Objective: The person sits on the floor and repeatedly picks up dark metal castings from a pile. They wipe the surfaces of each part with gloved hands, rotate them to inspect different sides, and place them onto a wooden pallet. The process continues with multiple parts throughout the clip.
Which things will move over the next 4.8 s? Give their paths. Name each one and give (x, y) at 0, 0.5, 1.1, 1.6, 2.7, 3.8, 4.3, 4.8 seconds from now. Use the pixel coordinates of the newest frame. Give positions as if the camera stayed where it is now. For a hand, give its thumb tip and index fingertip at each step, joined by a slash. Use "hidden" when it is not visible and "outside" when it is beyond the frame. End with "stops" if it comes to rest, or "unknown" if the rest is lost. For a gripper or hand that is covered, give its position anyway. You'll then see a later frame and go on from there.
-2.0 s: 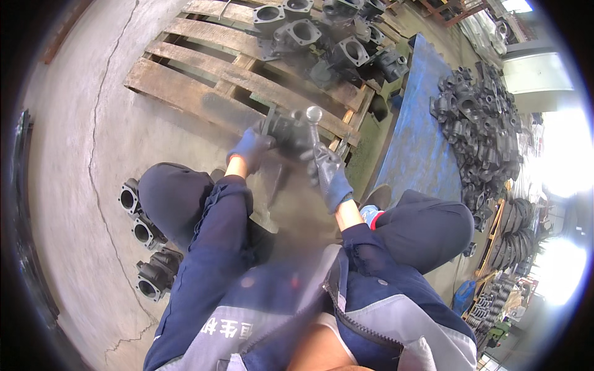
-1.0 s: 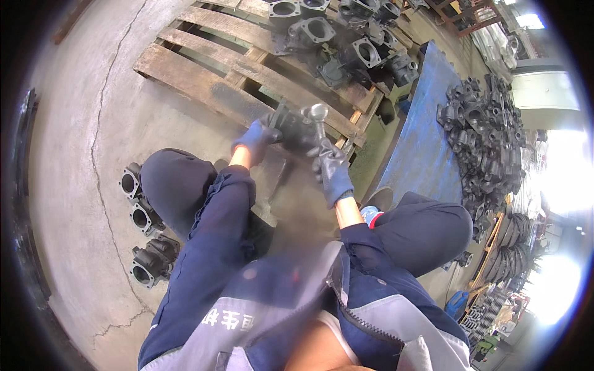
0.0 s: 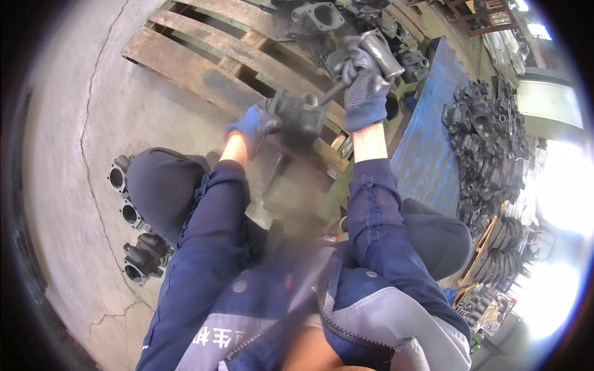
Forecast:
steel hammer: (364, 67) (348, 73) (340, 85) (354, 83) (344, 79) (339, 105) (311, 108) (338, 108)
left hand: (280, 126)/(282, 115) (278, 125)/(278, 113) (275, 129)/(279, 116) (276, 126)/(276, 114) (278, 129)/(279, 113) (264, 131)/(266, 114) (271, 133)/(274, 114) (276, 126)/(278, 110)
right hand: (355, 56)/(349, 48) (325, 68)/(322, 58) (320, 78)/(315, 67) (324, 75)/(320, 67) (326, 71)/(318, 67) (324, 106)/(327, 102) (303, 116)/(323, 104) (334, 99)/(325, 100)

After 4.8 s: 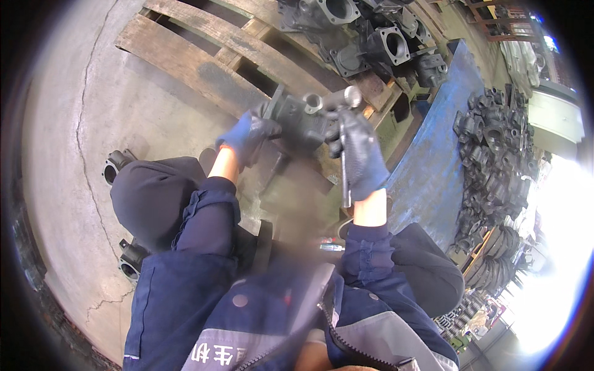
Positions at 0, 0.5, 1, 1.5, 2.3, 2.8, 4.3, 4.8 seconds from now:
dark metal casting with side port: (297, 121) (299, 123) (296, 116) (299, 117) (298, 116) (294, 120) (288, 121) (293, 89)
steel hammer: (345, 119) (341, 121) (346, 110) (365, 72) (353, 79) (348, 79) hidden hidden
left hand: (276, 128)/(279, 109) (283, 130)/(287, 119) (280, 124)/(282, 111) (281, 123)/(282, 109) (277, 127)/(277, 108) (273, 132)/(280, 113) (264, 135)/(271, 118) (278, 108)/(276, 92)
right hand: (342, 108)/(332, 108) (345, 136)/(334, 133) (333, 124)/(327, 126) (352, 54)/(336, 59) (313, 64)/(316, 72) (333, 71)/(321, 79) (299, 121)/(319, 114) (316, 82)/(312, 78)

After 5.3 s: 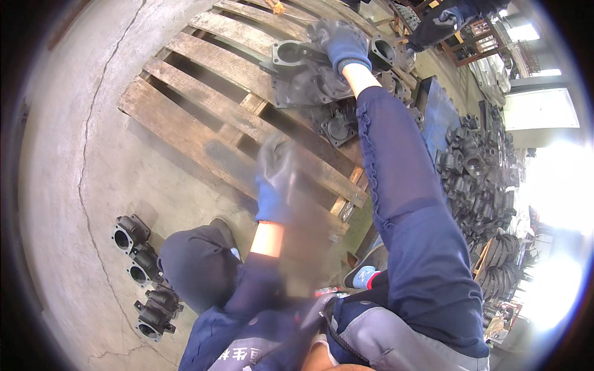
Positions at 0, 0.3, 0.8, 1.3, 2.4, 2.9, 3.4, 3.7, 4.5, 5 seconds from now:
dark metal casting with side port: (323, 39) (336, 39) stops
small low stool: hidden hidden hidden hidden (327, 295) (344, 298) (360, 302) stops
left hand: (287, 150)/(276, 136) (292, 152)/(282, 141) (332, 181)/(336, 173) (302, 240)/(301, 231) (326, 305)/(314, 310) (349, 309)/(338, 312) (359, 291)/(350, 289) (298, 267)/(280, 272) (224, 253)/(213, 252) (199, 235)/(186, 234)
right hand: (323, 35)/(332, 28) (342, 43)/(348, 31) (389, 232)/(389, 232) (367, 262)/(362, 264) (432, 220)/(427, 222) (438, 215)/(434, 216) (442, 232)/(438, 233) (428, 238)/(429, 245) (411, 243)/(412, 250) (409, 246)/(408, 253)

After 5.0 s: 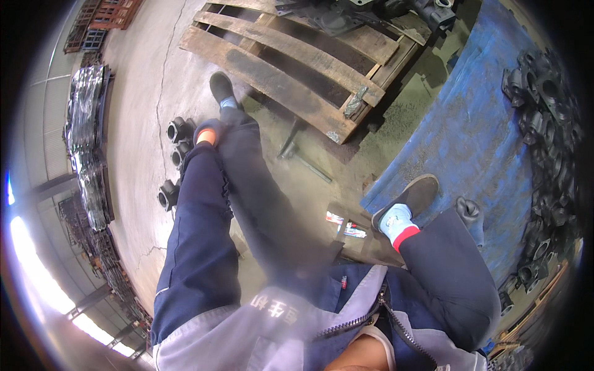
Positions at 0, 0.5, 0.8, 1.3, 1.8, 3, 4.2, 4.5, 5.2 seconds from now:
dark flanged metal casting: hidden hidden hidden hidden hidden hidden (528, 267) (528, 263) (499, 271)
left hand: (221, 127)/(215, 127) (201, 170)/(203, 174) (157, 155)/(161, 152) (273, 48)/(280, 34) (235, 100)/(240, 96) (273, 123)/(277, 120) (409, 175)/(420, 166) (379, 189)/(388, 181) (440, 140)/(450, 121)
right hand: (457, 197)/(455, 209) (458, 191)/(455, 200) (494, 227)/(485, 235) (485, 272)/(483, 258) (518, 261)/(517, 261) (526, 258)/(521, 266) (494, 272)/(493, 272) (516, 261)/(517, 260) (504, 268)/(507, 267)

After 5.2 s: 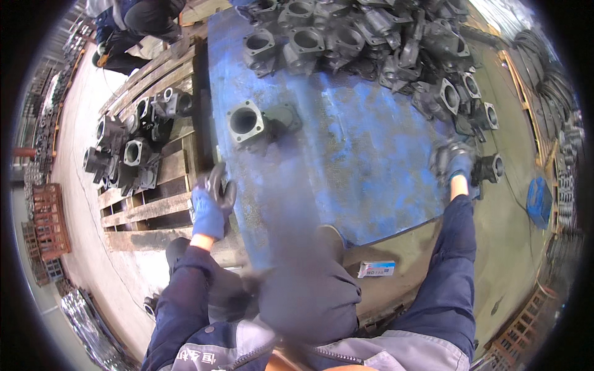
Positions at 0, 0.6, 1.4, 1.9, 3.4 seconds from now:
dark flanged metal casting: (449, 160) (289, 202) (253, 216) stops
dark flanged metal casting: (260, 125) (249, 144) (245, 165) stops
dark flanged metal casting: (438, 98) (438, 98) (427, 99) (314, 189) (325, 183)
left hand: (232, 184)/(224, 166) (251, 153)/(242, 156) (249, 184)/(237, 165) (238, 179)/(230, 161) (325, 205)/(334, 184)
right hand: (453, 149)/(455, 144) (278, 210)/(283, 203) (425, 104)/(427, 103) (299, 206)/(304, 190) (398, 141)/(406, 145)

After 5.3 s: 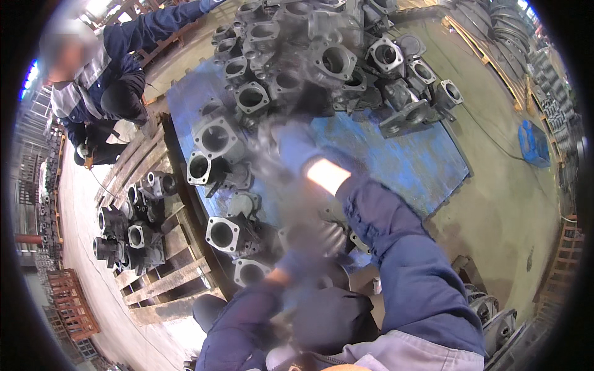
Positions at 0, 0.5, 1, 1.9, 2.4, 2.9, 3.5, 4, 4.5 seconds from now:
dark flanged metal casting: (299, 234) (295, 232) (299, 231) (298, 232) (296, 230) (296, 234) (297, 232) (294, 237) (291, 243)
dark flanged metal casting: (276, 153) (269, 191) stops
dark flanged metal casting: (407, 109) (405, 108) (412, 137) (396, 169) stops
large dark flanged metal casting: (330, 63) (330, 63) (330, 63) (330, 62) (330, 64) (314, 98) (332, 175) stops
left hand: (330, 258)/(341, 237) (325, 253)/(336, 235) (333, 255)/(341, 233) (320, 265)/(340, 229) (331, 249)/(337, 229) (327, 250)/(336, 230) (323, 252)/(334, 232) (327, 246)/(331, 233) (323, 254)/(325, 251)
right hand: (274, 141)/(275, 131) (396, 79)/(404, 78) (411, 151)/(412, 152) (344, 62)/(362, 61) (341, 65)/(352, 58) (330, 93)/(342, 86) (392, 135)/(395, 134) (426, 113)/(427, 113) (447, 99)/(450, 90)

